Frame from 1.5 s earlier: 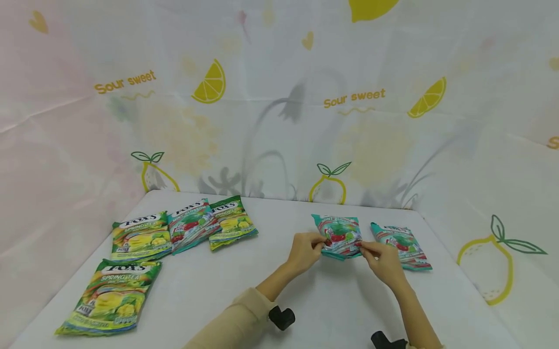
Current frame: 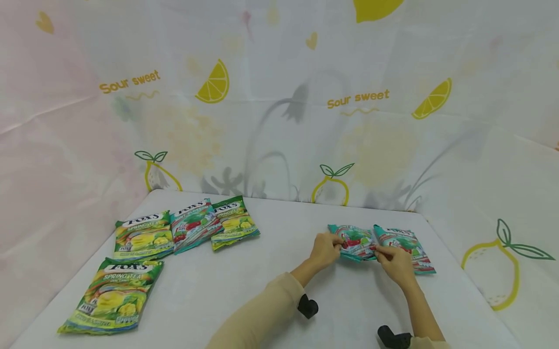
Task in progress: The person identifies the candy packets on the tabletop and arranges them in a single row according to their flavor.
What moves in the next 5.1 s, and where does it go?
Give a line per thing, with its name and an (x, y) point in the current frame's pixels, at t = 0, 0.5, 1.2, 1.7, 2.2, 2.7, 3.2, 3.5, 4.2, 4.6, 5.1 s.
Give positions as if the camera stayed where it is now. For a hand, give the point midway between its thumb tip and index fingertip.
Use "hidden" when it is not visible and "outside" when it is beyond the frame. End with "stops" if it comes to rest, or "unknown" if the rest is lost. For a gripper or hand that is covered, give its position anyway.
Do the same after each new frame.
teal Fox's candy packet: (355, 241) (357, 242) (361, 244) (366, 245) stops
left hand: (337, 245) (342, 249) (347, 255) (352, 257) (350, 258) (347, 265) (343, 265) (342, 266) (323, 267) (306, 263) (292, 261)
right hand: (373, 252) (377, 255) (384, 258) (390, 260) (391, 262) (391, 269) (383, 263) (367, 263) (344, 273) (326, 275) (308, 281)

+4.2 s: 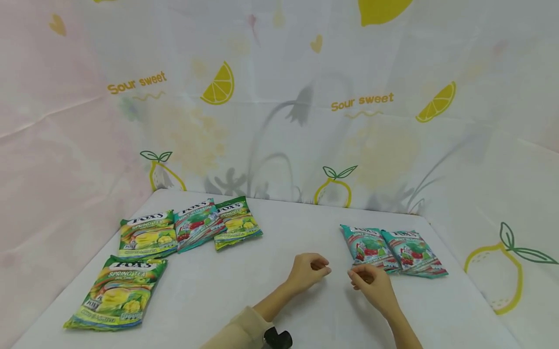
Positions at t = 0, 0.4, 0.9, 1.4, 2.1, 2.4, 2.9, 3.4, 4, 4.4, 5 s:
left hand: (325, 269) (308, 264) (294, 261) (278, 264) (260, 269) (256, 270) (249, 271) (237, 271) (219, 267) (207, 262) (194, 251)
right hand: (346, 274) (328, 277) (310, 282) (292, 287) (275, 290) (268, 288) (260, 285) (251, 281) (240, 274) (233, 267) (225, 257)

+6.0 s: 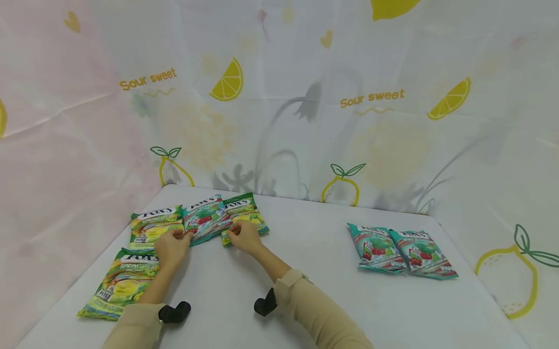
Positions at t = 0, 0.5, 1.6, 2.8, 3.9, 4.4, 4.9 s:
teal Fox's candy packet: (206, 219) (206, 218) (204, 220) (205, 221) (218, 231) (226, 236) (240, 240)
left hand: (181, 233) (183, 237) (185, 239) (181, 233) (195, 245) (204, 252) (219, 256)
right hand: (224, 234) (220, 229) (223, 226) (219, 227) (232, 238) (242, 245) (255, 249)

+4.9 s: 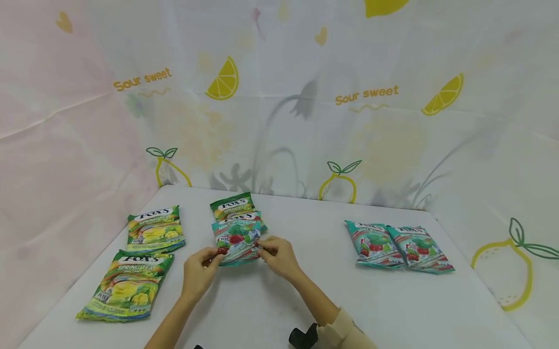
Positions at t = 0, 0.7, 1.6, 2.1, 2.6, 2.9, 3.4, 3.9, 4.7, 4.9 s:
teal Fox's candy packet: (238, 239) (257, 240) (282, 242) (295, 240) (307, 237) (312, 236) (319, 234) (326, 235) (331, 235) (333, 235)
left hand: (217, 255) (237, 256) (262, 256) (276, 253) (288, 248) (294, 245) (302, 242) (308, 241) (315, 239) (317, 239)
right hand: (253, 248) (272, 251) (296, 255) (309, 255) (321, 251) (325, 249) (334, 246) (340, 246) (350, 248) (352, 250)

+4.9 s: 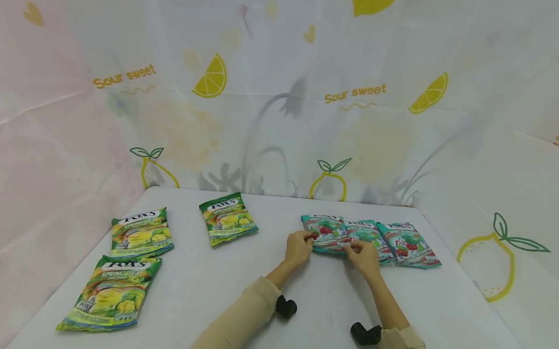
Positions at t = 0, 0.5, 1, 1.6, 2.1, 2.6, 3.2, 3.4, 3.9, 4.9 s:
left hand: (308, 238) (303, 242) (300, 249) (297, 255) (297, 256) (295, 255) (282, 256) (278, 254) (267, 256) (237, 253)
right hand: (344, 248) (342, 250) (341, 255) (340, 258) (340, 258) (337, 257) (312, 256) (304, 256) (291, 259) (264, 256)

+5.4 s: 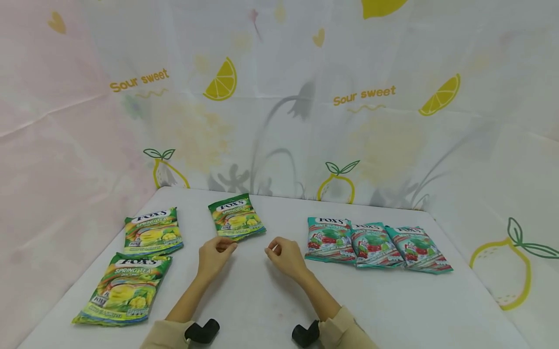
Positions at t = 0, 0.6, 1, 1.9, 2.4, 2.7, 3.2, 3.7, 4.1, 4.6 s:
green and yellow Fox's candy packet: (236, 219) (236, 219) (236, 219) (236, 219) (238, 223) (241, 226) (253, 229) (263, 229) (269, 230) (274, 230)
left hand: (230, 245) (221, 242) (215, 241) (216, 239) (216, 241) (219, 242) (230, 242) (239, 242) (245, 242) (249, 242)
right hand: (263, 251) (258, 246) (258, 238) (256, 230) (256, 234) (258, 239) (267, 241) (276, 242) (282, 244) (286, 245)

